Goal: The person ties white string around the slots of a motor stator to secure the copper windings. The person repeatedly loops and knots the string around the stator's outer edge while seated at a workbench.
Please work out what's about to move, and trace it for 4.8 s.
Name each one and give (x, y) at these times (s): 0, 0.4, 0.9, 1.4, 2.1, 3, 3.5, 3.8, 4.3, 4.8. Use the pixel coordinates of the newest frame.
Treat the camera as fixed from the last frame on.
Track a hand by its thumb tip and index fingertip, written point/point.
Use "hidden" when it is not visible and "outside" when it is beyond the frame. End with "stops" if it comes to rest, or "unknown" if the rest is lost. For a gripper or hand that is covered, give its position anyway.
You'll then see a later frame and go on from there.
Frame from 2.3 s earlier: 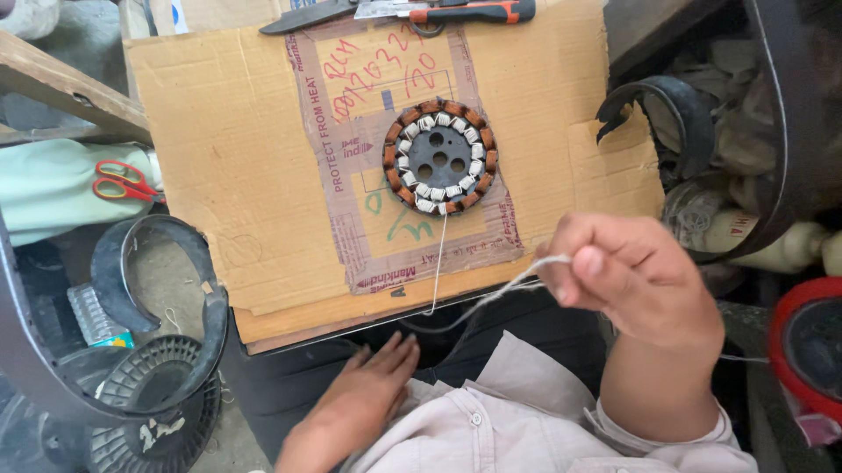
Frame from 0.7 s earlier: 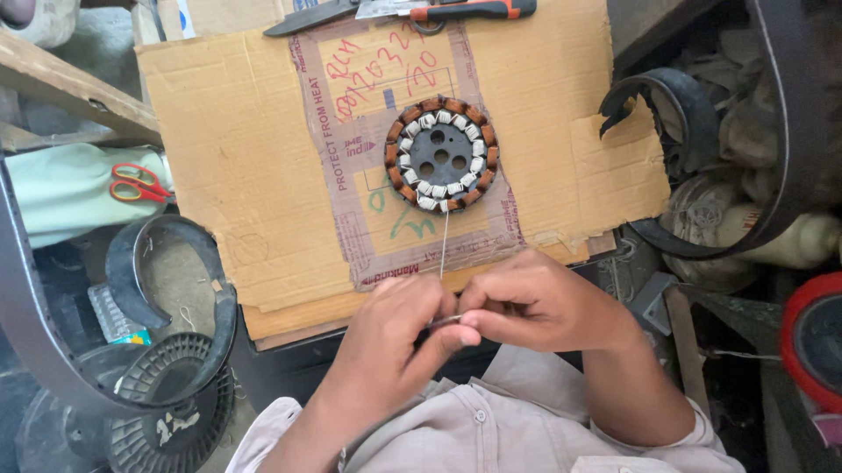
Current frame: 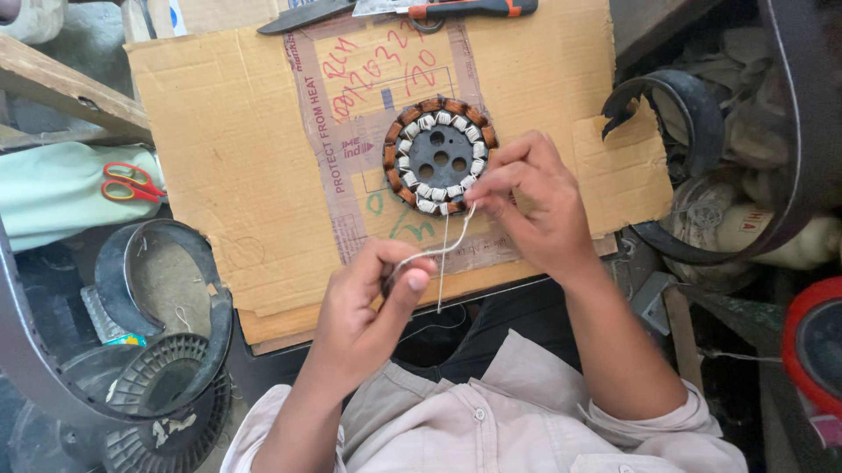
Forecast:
white string: (443, 251) (433, 217) (447, 226) (445, 234) (446, 237) (442, 230) (436, 223) (428, 226) (431, 226) (463, 263)
left hand: (416, 273)/(420, 272) (406, 236)/(402, 243) (427, 244)/(420, 241) (428, 245)/(419, 242) (446, 248)/(431, 243) (430, 238)/(420, 242) (427, 238)/(417, 242) (428, 238)/(416, 244) (429, 237)/(417, 239) (449, 269)/(460, 246)
right hand: (476, 197)/(477, 191) (473, 184)/(471, 181) (475, 178)/(477, 171) (478, 178)/(472, 178) (472, 179)/(466, 179) (457, 195)/(440, 185) (451, 227)/(454, 210) (446, 224)/(444, 213) (468, 295)/(474, 290) (491, 388)/(483, 380)

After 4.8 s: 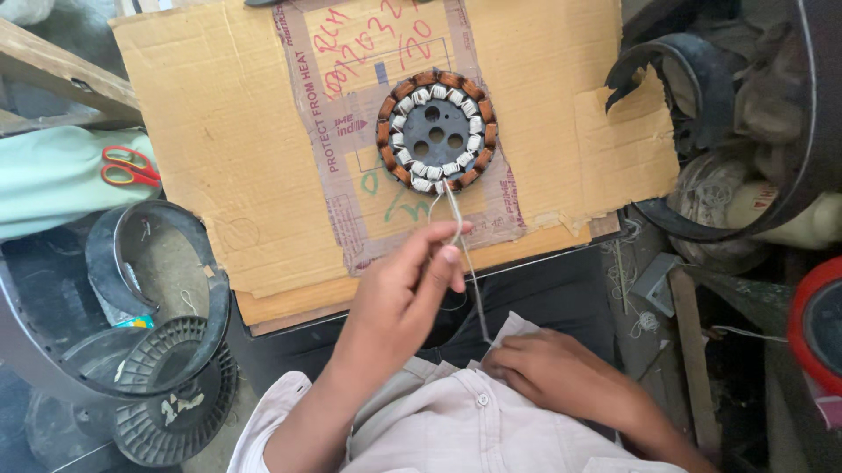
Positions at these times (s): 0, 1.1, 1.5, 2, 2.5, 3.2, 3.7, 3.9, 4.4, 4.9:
white string: (464, 250) (457, 259) (453, 261) (465, 262) (461, 258) (449, 264) (449, 238) (452, 235) (449, 282) (443, 297)
left hand: (449, 256)/(462, 232) (467, 318)/(474, 276) (458, 338)/(466, 291) (479, 337)/(488, 290) (472, 322)/(480, 279) (458, 293)/(468, 256) (465, 290)/(465, 237) (456, 286)/(457, 225) (442, 259)/(428, 202) (452, 200)/(446, 189)
right hand: (493, 375)/(485, 367) (477, 228)/(484, 216) (503, 355)/(510, 348) (445, 238)/(462, 231) (501, 293)/(508, 284) (481, 400)/(491, 389) (453, 248)/(460, 232) (446, 267)/(456, 256) (452, 422)/(463, 410) (438, 428)/(450, 415)

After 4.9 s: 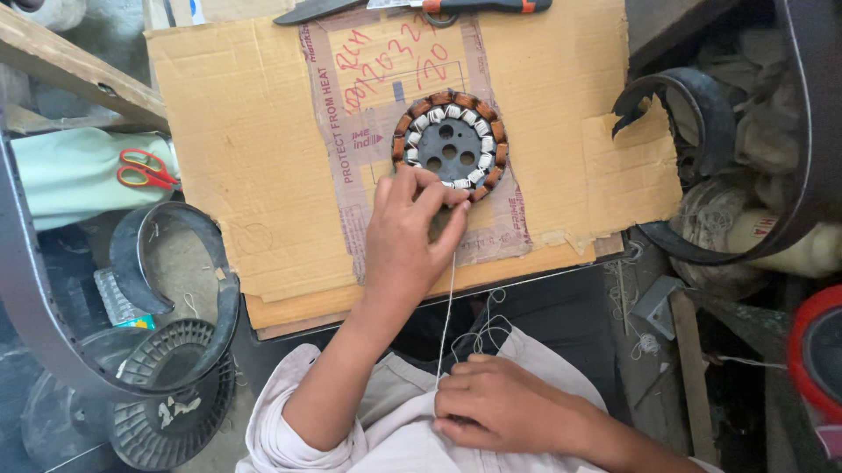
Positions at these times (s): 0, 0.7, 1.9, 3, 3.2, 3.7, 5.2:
white string: (449, 302) (448, 309) (490, 331) (492, 347) (491, 319) (478, 315) (491, 298)
left hand: (462, 208)/(456, 197) (456, 208)/(453, 195) (406, 358)/(406, 343) (393, 353)/(392, 354) (371, 379)/(400, 335) (438, 317)/(443, 337) (478, 414)/(444, 399)
right hand: (439, 431)/(452, 419) (457, 456)/(468, 442) (699, 306)/(666, 343) (667, 355)/(643, 382) (635, 375)/(606, 391) (542, 320)/(541, 330) (497, 199)/(509, 206)

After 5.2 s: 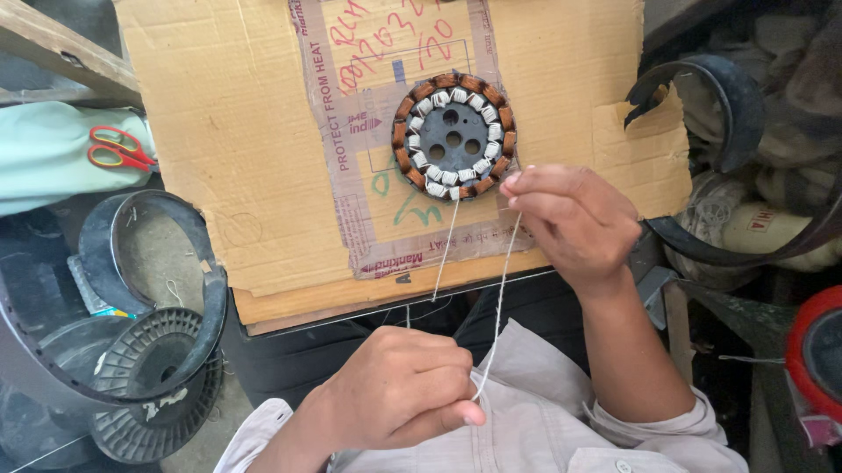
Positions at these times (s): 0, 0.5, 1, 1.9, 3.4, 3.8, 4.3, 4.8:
white string: (501, 296) (495, 300) (498, 297) (422, 235) (464, 240) (465, 257) (464, 255) (471, 261)
left hand: (487, 417)/(450, 400) (484, 417)/(441, 397) (483, 411)/(443, 395) (389, 297)/(408, 300) (458, 303)/(467, 268) (464, 306)/(477, 272) (469, 315)/(479, 276) (477, 327)/(490, 289)
right hand: (508, 190)/(522, 197) (503, 192)/(528, 210) (511, 187)/(528, 184) (468, 162)/(441, 141) (480, 257)/(490, 246) (504, 382)/(498, 370) (474, 253)/(475, 247) (470, 220)/(488, 206)

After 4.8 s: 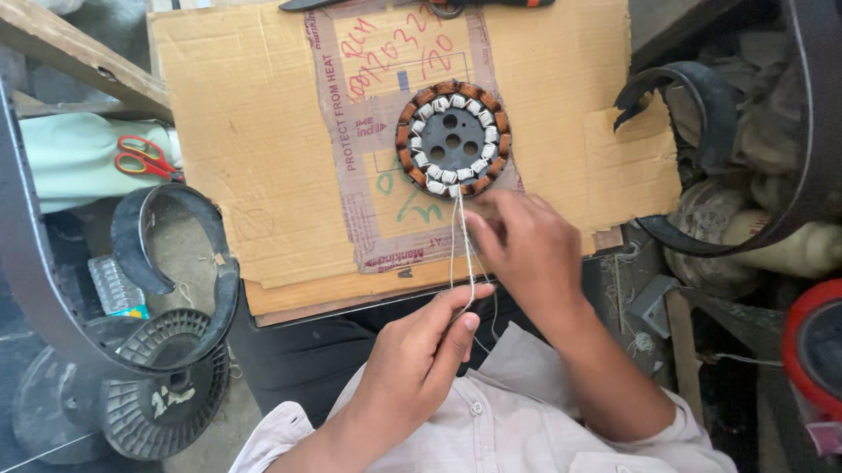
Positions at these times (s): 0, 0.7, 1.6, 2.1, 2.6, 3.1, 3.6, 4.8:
white string: (468, 260) (464, 259) (464, 285) (460, 235) (454, 284) (448, 292) (454, 285) (464, 277)
left hand: (474, 319)/(485, 285) (468, 320)/(483, 293) (460, 243)/(456, 206) (469, 258)/(453, 192) (434, 221)/(422, 173) (459, 195)/(456, 188) (461, 195)/(457, 187) (471, 219)/(464, 210)
right hand: (468, 224)/(485, 211) (457, 223)/(472, 210) (490, 406)/(494, 398) (459, 239)/(466, 226) (454, 395)/(470, 388) (453, 404)/(468, 394) (465, 402)/(481, 394) (503, 188)/(518, 193)

